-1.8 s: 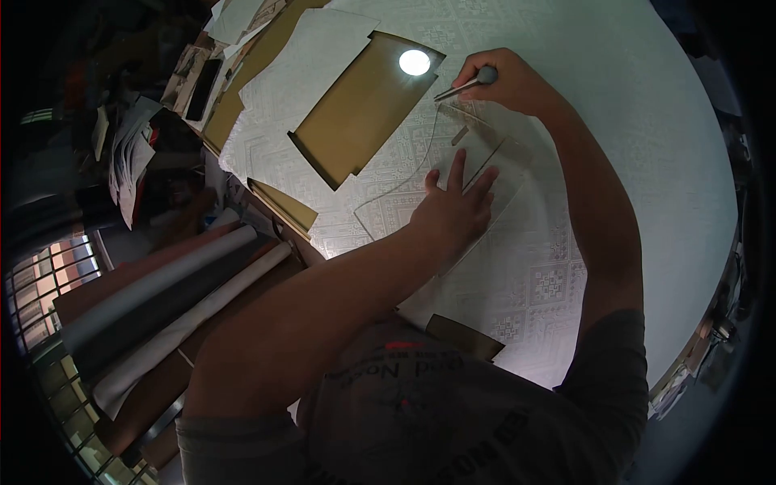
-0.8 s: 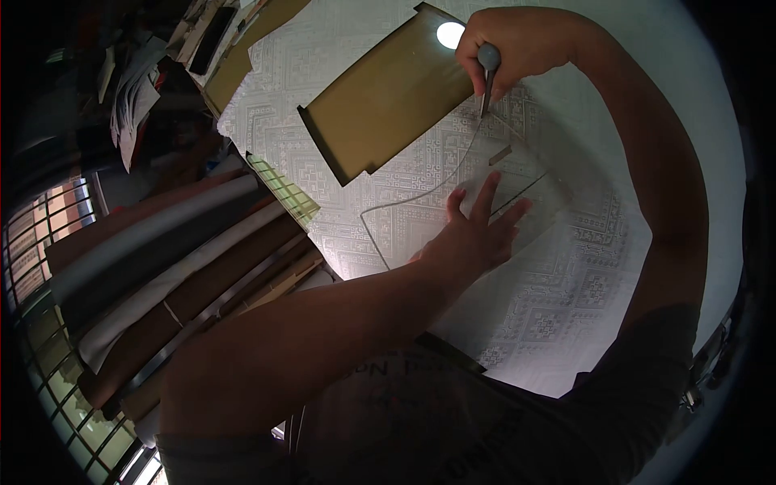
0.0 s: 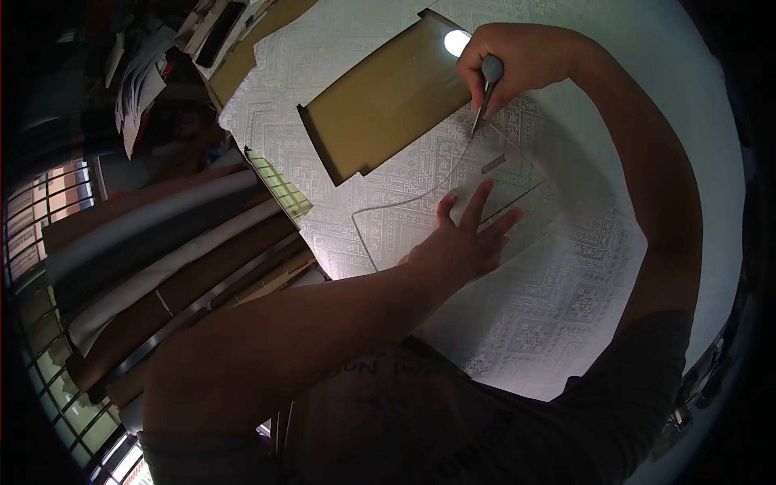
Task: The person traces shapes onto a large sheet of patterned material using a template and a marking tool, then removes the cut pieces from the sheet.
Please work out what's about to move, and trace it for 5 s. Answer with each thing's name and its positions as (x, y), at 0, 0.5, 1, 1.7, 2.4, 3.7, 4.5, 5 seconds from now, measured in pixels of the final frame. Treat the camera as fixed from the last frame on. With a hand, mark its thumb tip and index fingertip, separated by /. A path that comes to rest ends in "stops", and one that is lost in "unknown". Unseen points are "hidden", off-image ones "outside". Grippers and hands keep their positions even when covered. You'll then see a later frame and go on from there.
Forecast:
metal cutting knife with gray handle: (486, 92) (460, 136) (417, 189) (541, 229) (427, 352) (519, 379) (516, 386) (511, 392)
clear plastic template: (458, 213) (458, 213) (458, 213) (458, 213) (451, 220) (541, 309) (547, 300) (541, 305)
cut piece of white patterned fabric: hidden hidden hidden hidden (431, 219) (451, 202) (320, 19) (332, 30)
left hand: (466, 255)/(491, 240) (470, 259)/(492, 242) (488, 250)/(506, 219) (492, 261)/(512, 226) (408, 254)/(461, 226) (468, 216)/(445, 176) (374, 53)/(376, 4) (484, 291)/(527, 277)
right hand: (496, 116)/(488, 103) (474, 157)/(464, 146) (415, 220)/(416, 206) (532, 231)/(540, 206) (413, 338)/(426, 327) (499, 360)/(515, 369) (509, 365)/(524, 376) (480, 370)/(506, 382)

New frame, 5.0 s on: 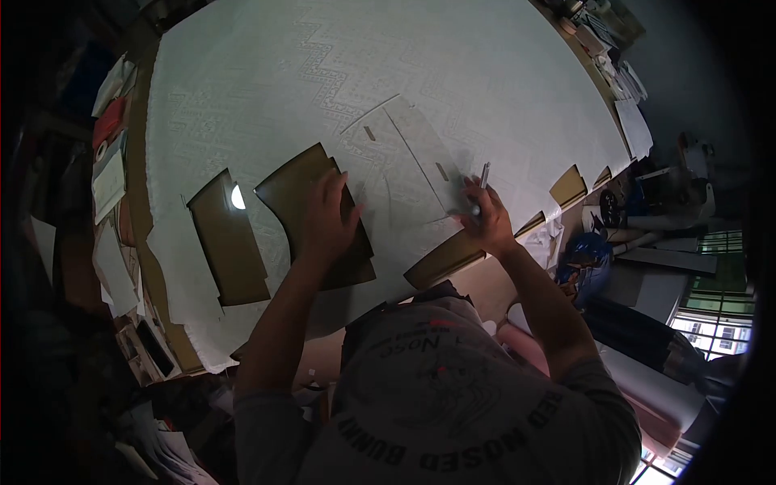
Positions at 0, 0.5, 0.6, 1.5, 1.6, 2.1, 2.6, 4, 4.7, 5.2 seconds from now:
metal cutting knife with gray handle: (481, 187) (471, 170) stops
clear plastic template: (400, 162) (422, 145) (423, 145) (407, 149) (407, 148) (411, 149) (415, 146) (420, 146) (417, 145) (415, 140)
left hand: (361, 208)/(344, 174) (396, 180)/(379, 144) (394, 180)/(380, 143) (394, 179)/(376, 141) (394, 179)/(376, 141) (394, 181)/(375, 141) (395, 179)/(375, 140) (397, 180)/(383, 138) stops
right hand: (459, 218)/(468, 192) (457, 208)/(461, 181) stops

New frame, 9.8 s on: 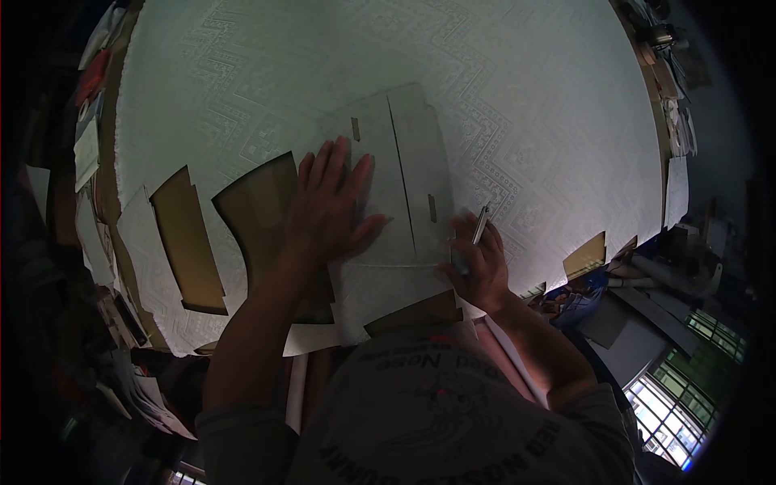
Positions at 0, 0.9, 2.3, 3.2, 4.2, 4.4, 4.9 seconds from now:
metal cutting knife with gray handle: (478, 232) (477, 230) (475, 233) (494, 254) (475, 274) (473, 274) (474, 290)
left hand: (380, 216)/(366, 158) (382, 217)/(369, 159) (412, 215)/(392, 161) (409, 240)/(414, 145) stops
right hand: (442, 265)/(456, 243) (442, 265)/(458, 244) (442, 264)/(455, 243) (472, 279)/(481, 271) (469, 282)/(471, 273) (469, 280)/(470, 272) (357, 287)/(354, 277)

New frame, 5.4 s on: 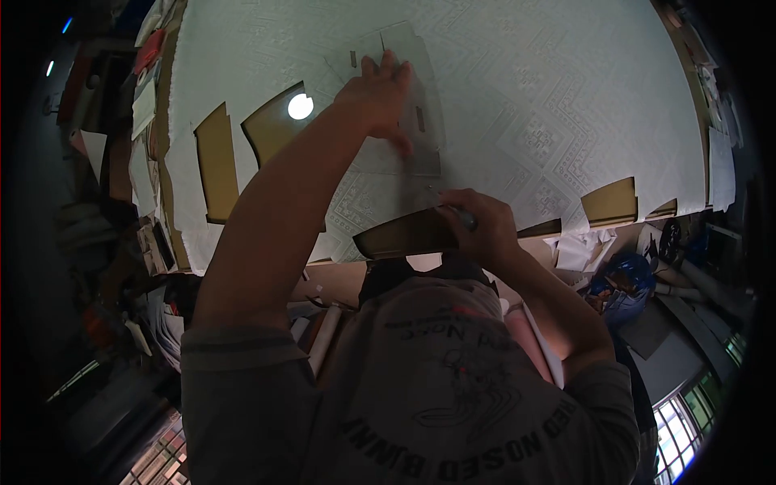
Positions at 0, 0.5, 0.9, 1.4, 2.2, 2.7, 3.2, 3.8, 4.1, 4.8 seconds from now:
metal cutting knife with gray handle: (457, 213) (459, 193) (454, 200) (456, 179) (475, 141) (474, 151) (477, 163) (460, 153) (457, 125) (441, 38)
right hand: (442, 212)/(445, 198) (451, 189)/(460, 189) (444, 195)/(457, 195) (447, 175)/(456, 170) (474, 152)/(470, 143) (469, 161)/(467, 153) (467, 162)/(474, 155) (451, 150)/(461, 147) (445, 120)/(457, 118) (434, 40)/(438, 34)

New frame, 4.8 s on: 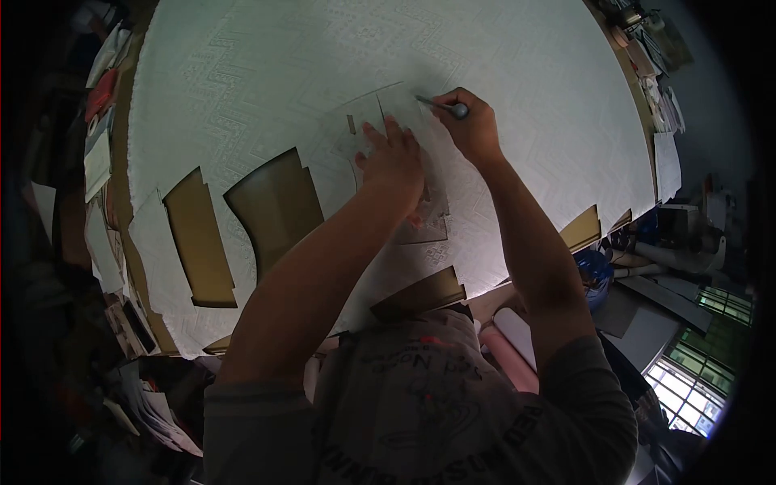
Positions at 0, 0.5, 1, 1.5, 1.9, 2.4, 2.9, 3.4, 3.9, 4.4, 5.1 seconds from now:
metal cutting knife with gray handle: (443, 105) (438, 84) (443, 104) (427, 94) (423, 88) (420, 63) (327, 98) (314, 90) (307, 120) (339, 163) (404, 90)
left hand: (413, 222)/(402, 131) (411, 218)/(405, 132) (410, 218)/(406, 133) (413, 220)/(405, 132) (412, 218)/(406, 134) (413, 222)/(404, 133) (415, 166)/(403, 137) (412, 165)/(403, 135) (417, 163)/(405, 138) (426, 155)/(409, 141) (421, 160)/(406, 132)
right hand: (437, 107)/(439, 101) (439, 93)/(436, 87) (436, 110)/(438, 103) (416, 94)/(425, 90) (415, 90)/(421, 85) (420, 69)/(416, 64) (334, 103)/(329, 98) (323, 97)/(312, 97) (325, 122)/(315, 126) (354, 172)/(347, 169) (400, 99)/(386, 89)

